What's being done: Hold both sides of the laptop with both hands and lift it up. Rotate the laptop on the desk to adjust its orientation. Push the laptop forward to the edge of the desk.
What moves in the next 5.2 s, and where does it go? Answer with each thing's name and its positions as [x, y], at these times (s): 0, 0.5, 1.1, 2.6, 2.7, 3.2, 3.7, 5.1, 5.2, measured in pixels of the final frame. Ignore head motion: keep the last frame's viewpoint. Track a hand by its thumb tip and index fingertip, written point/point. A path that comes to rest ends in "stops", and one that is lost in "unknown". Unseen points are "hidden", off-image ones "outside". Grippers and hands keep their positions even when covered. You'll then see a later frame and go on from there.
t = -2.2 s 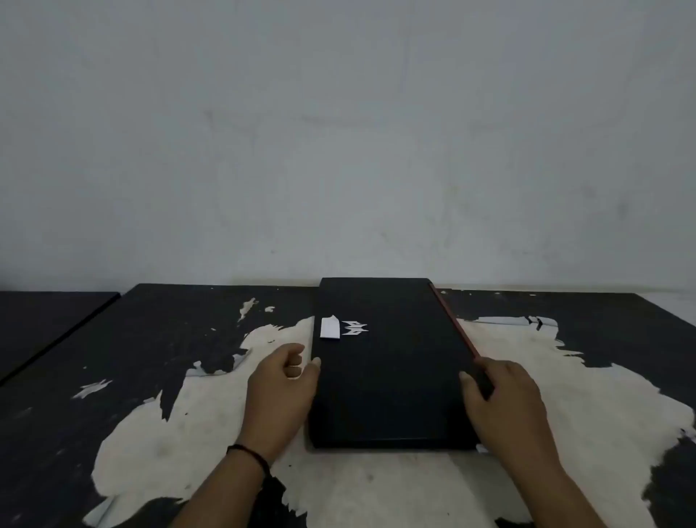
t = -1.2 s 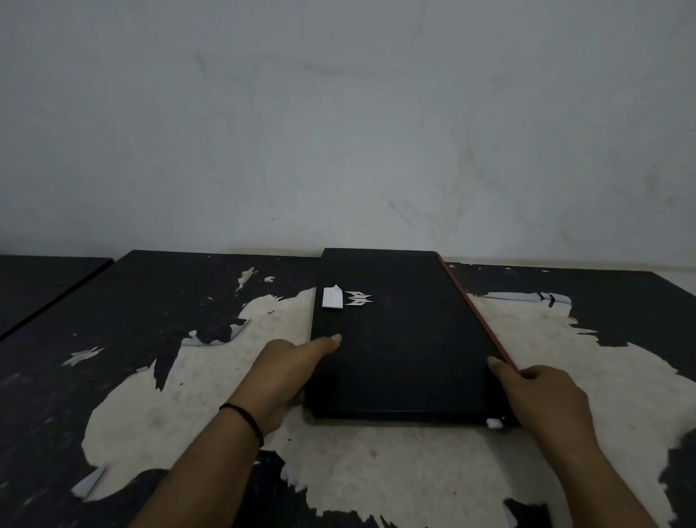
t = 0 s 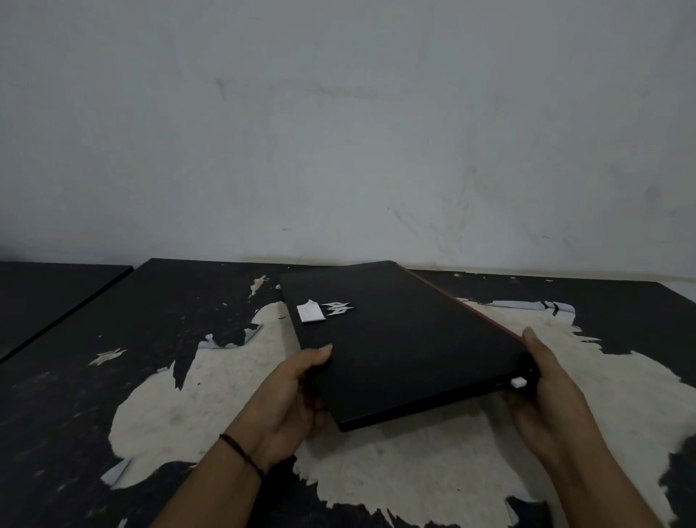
black laptop with white sticker: [389, 331] [399, 334] [405, 335] [371, 308] [374, 306] stops
left hand: [334, 355]/[346, 349] [345, 355]/[361, 352] [325, 340]/[337, 335] [355, 351]/[363, 361] [352, 351]/[359, 368] [311, 355]/[262, 306] [317, 360]/[275, 302] [286, 299]/[268, 330] [290, 300]/[270, 328]
right hand: [525, 330]/[506, 330] [430, 365]/[427, 347] [442, 369]/[434, 355] [497, 329]/[483, 317] [500, 328]/[487, 314] [495, 334]/[489, 327] [499, 322]/[498, 320] [480, 305]/[490, 334] [479, 304]/[492, 340]

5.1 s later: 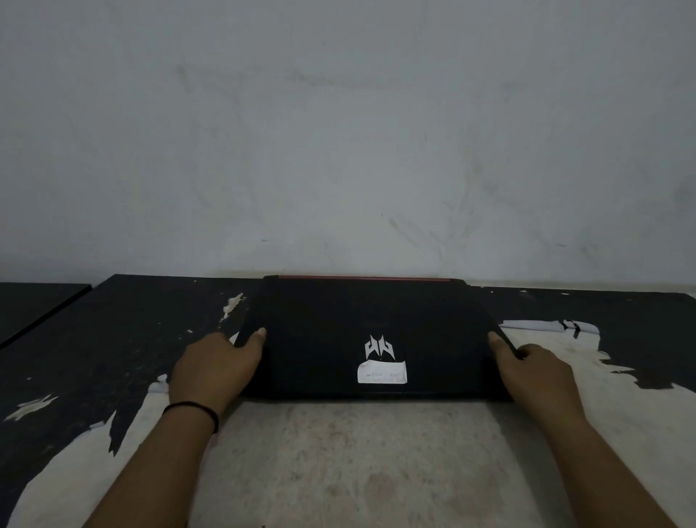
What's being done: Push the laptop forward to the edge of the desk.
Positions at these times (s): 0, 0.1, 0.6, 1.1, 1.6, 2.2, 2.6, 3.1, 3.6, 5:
black laptop with white sticker: [372, 332] [374, 329] [373, 329] [372, 333] [373, 339] [369, 379] [371, 458] outside outside outside
left hand: [259, 325]/[237, 363] [264, 326]/[240, 360] [255, 322]/[236, 355] [256, 331]/[246, 350] [272, 335]/[250, 320] [241, 381]/[223, 361] [185, 482]/[140, 469] outside outside/[131, 509] [149, 444]/[121, 502]
right hand: [496, 329]/[507, 362] [495, 328]/[510, 371] [484, 333]/[511, 369] [484, 326]/[513, 369] [480, 336]/[513, 338] [510, 383]/[547, 377] [576, 474]/[613, 435] outside/[643, 523] outside/[636, 526] outside

